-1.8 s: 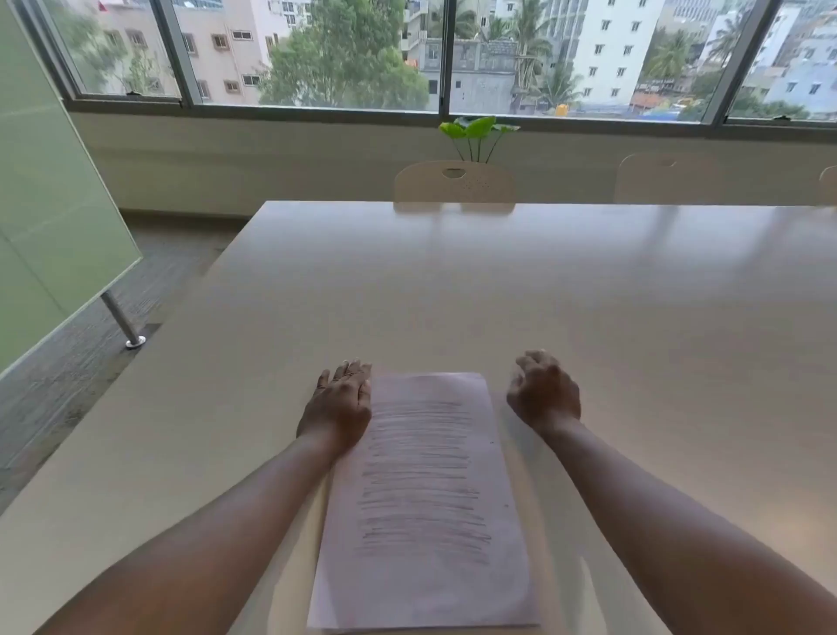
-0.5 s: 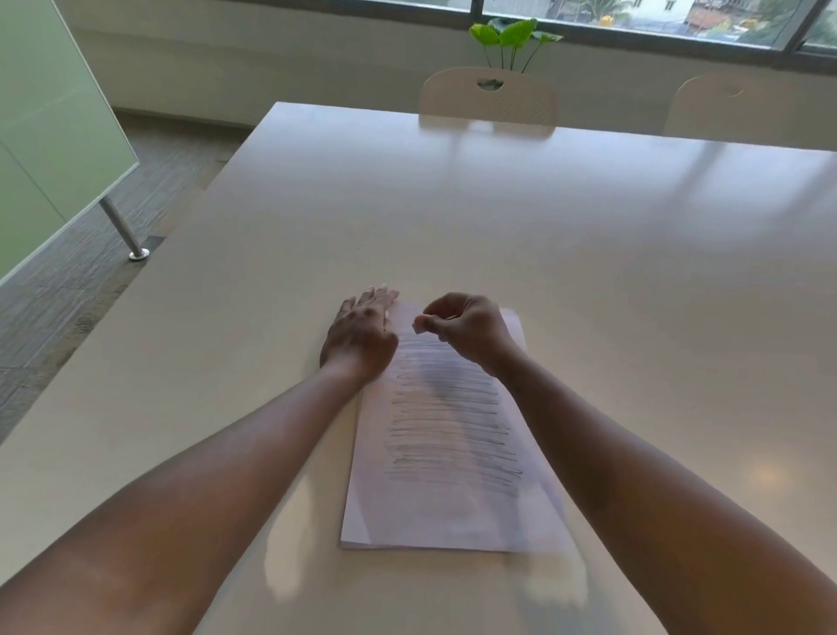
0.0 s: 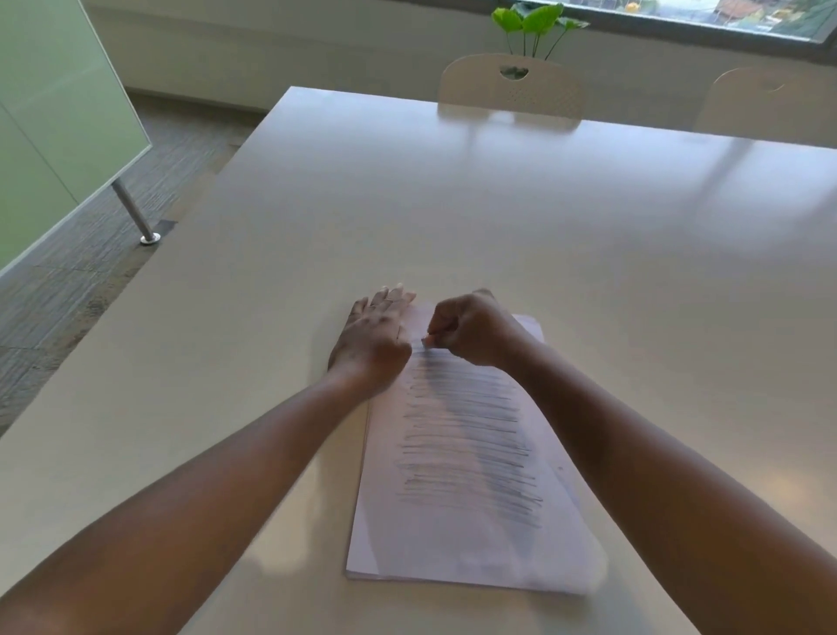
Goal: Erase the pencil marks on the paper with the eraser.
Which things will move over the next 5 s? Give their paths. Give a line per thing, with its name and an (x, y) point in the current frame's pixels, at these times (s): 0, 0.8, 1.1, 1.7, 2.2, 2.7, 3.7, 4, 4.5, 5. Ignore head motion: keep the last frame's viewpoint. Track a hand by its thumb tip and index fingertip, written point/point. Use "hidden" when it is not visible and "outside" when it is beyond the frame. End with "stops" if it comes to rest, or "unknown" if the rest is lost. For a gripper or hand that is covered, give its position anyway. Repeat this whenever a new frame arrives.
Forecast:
small eraser: (426, 342) (417, 335) (415, 331) (410, 330) (402, 352) (406, 336) (403, 350) (402, 357) (415, 336) (413, 360)
left hand: (397, 324)/(409, 286) (447, 397)/(418, 296) stops
right hand: (429, 340)/(434, 337) (423, 329)/(423, 336) (422, 334)/(424, 339) (415, 333)/(414, 332) (412, 353)/(410, 354) (412, 339)/(412, 338) (413, 350)/(412, 350) (409, 359)/(412, 358) (422, 339)/(424, 342) (418, 360)/(425, 359)

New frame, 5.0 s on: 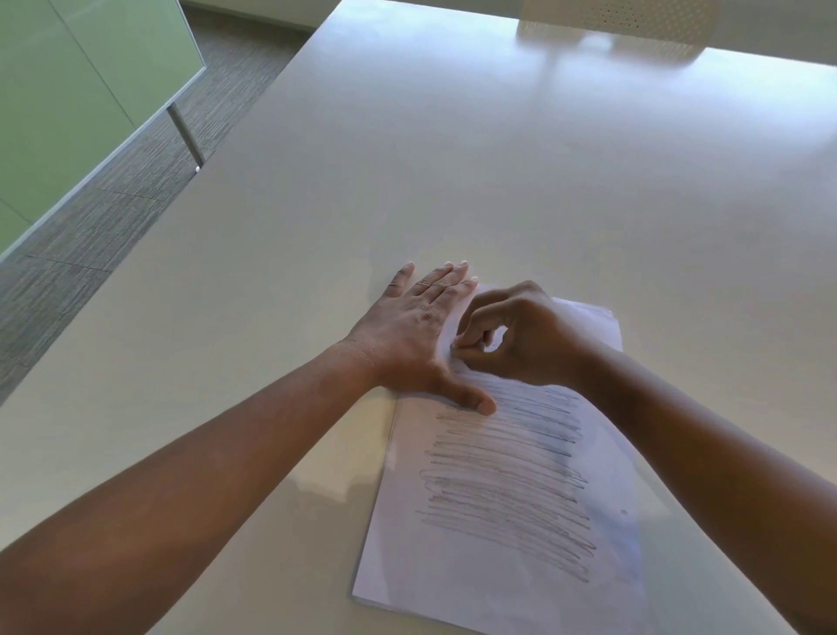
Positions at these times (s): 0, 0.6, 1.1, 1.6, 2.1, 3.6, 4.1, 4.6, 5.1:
small eraser: (455, 350) (468, 322) (465, 337) (463, 366) (460, 352) (449, 323) (441, 342) (448, 310) (449, 349)
left hand: (492, 403)/(472, 272) (491, 402)/(471, 271) (490, 402)/(470, 271) (489, 403)/(471, 271) (490, 403)/(471, 270) (478, 418)/(454, 277) stops
right hand: (461, 350)/(470, 351) (474, 323)/(483, 327) (473, 339)/(482, 342) (466, 372)/(479, 374) (468, 351)/(477, 355) (457, 318)/(460, 328) (451, 345)/(454, 349) (459, 310)/(461, 317) (456, 349)/(463, 355)

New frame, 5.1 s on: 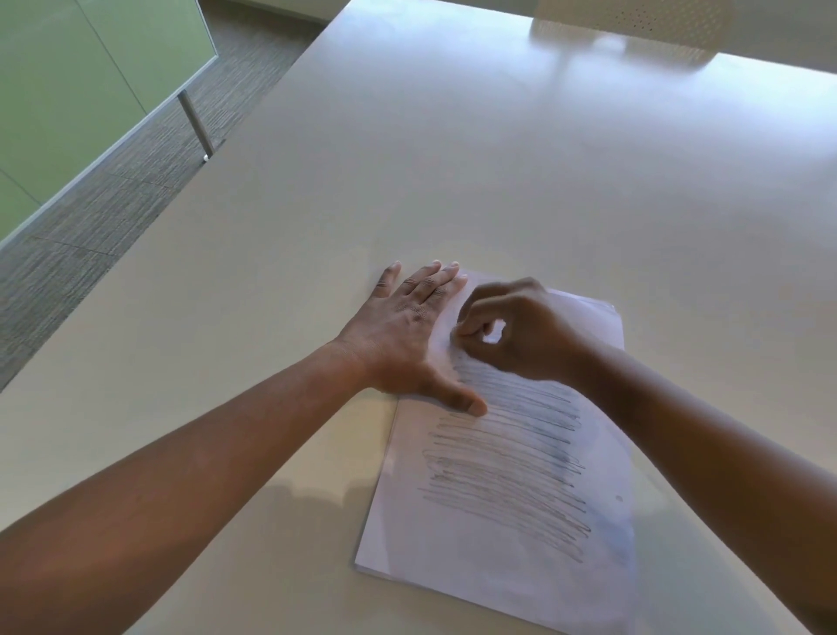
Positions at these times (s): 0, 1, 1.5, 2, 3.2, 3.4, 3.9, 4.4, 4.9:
small eraser: (455, 335) (451, 333) (459, 331) (460, 367) (482, 310) (467, 356) (469, 326) (482, 317) (486, 311)
right hand: (463, 336)/(469, 342) (460, 335)/(463, 339) (471, 330)/(474, 334) (462, 364)/(474, 371) (491, 307)/(493, 313) (476, 361)/(482, 367) (478, 328)/(483, 335) (489, 320)/(493, 327) (493, 312)/(494, 318)

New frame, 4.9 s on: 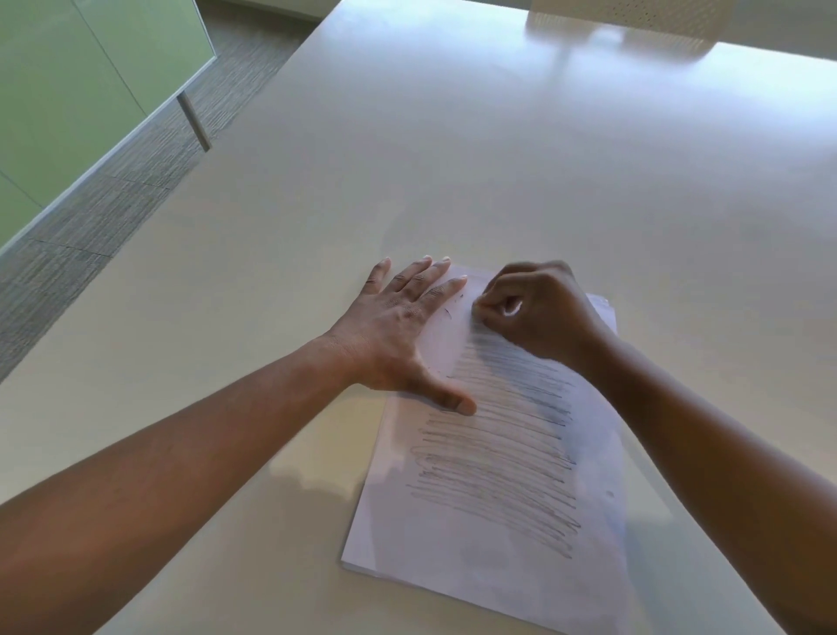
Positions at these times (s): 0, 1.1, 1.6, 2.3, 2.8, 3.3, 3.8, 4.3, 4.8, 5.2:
small eraser: (476, 308) (470, 306) (453, 319) (452, 342) (435, 355) (439, 365) (434, 410) (448, 360) (448, 384) (444, 394)
left hand: (472, 405)/(462, 271) (471, 405)/(461, 270) (470, 405)/(460, 268) (466, 438)/(459, 292) (468, 439)/(453, 290) (467, 438)/(453, 291) (464, 445)/(453, 292) stops
right hand: (483, 308)/(484, 314) (481, 303)/(481, 313) (464, 323)/(467, 330) (462, 334)/(464, 348) (446, 355)/(449, 362) (444, 362)/(454, 370) (439, 414)/(449, 419) (454, 359)/(460, 367) (452, 384)/(462, 393) (448, 394)/(460, 402)

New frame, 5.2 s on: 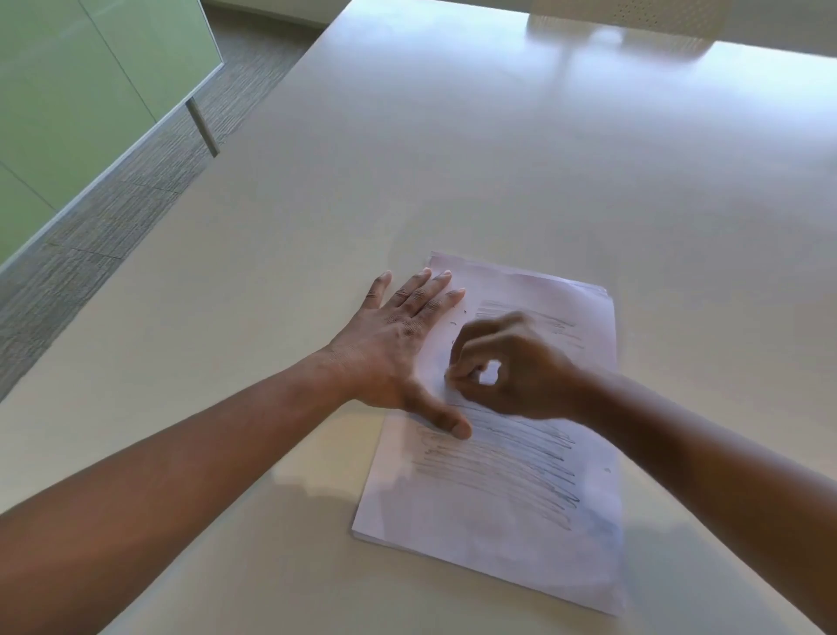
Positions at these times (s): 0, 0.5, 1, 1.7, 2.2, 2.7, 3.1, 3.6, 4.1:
small eraser: (449, 377) (442, 374) (452, 345) (454, 388) (458, 367) (454, 389) (464, 366) (481, 313) (472, 324)
right hand: (452, 377)/(464, 384) (444, 372)/(455, 378) (458, 344)/(463, 350) (459, 387)/(470, 393) (467, 368)/(477, 374) (461, 390)/(471, 399) (472, 363)/(479, 374) (488, 310)/(490, 320) (482, 323)/(487, 333)

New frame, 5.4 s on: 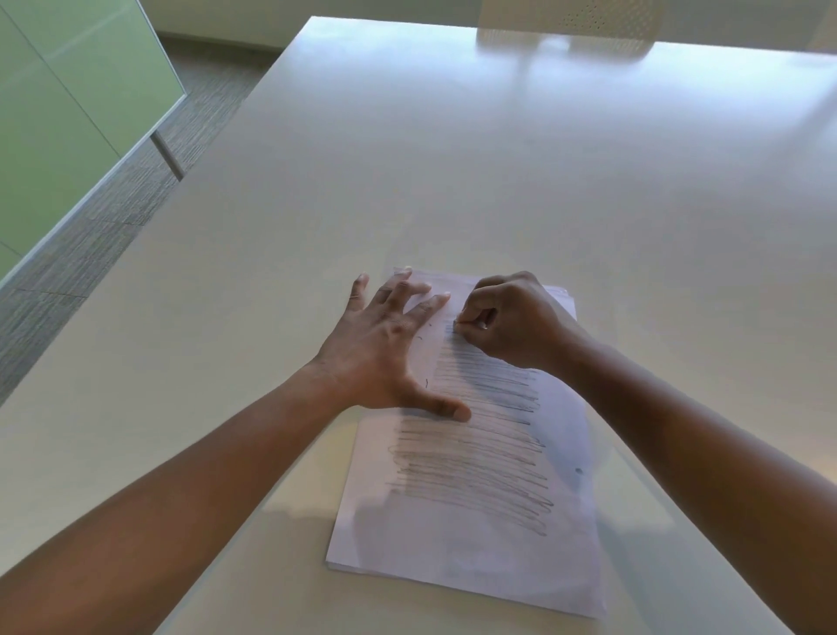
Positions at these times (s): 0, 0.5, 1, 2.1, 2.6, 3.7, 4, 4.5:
small eraser: (458, 325) (454, 320) (453, 304) (454, 321) (451, 317) (453, 321) (454, 345) (461, 315)
left hand: (467, 411)/(445, 285) (475, 395)/(452, 272) stops
right hand: (465, 324)/(465, 329) (464, 316)/(467, 326) (464, 304)/(461, 313) (465, 320)/(467, 325) (461, 316)/(459, 324) (465, 320)/(466, 325) (463, 344)/(463, 347) (472, 315)/(466, 321)

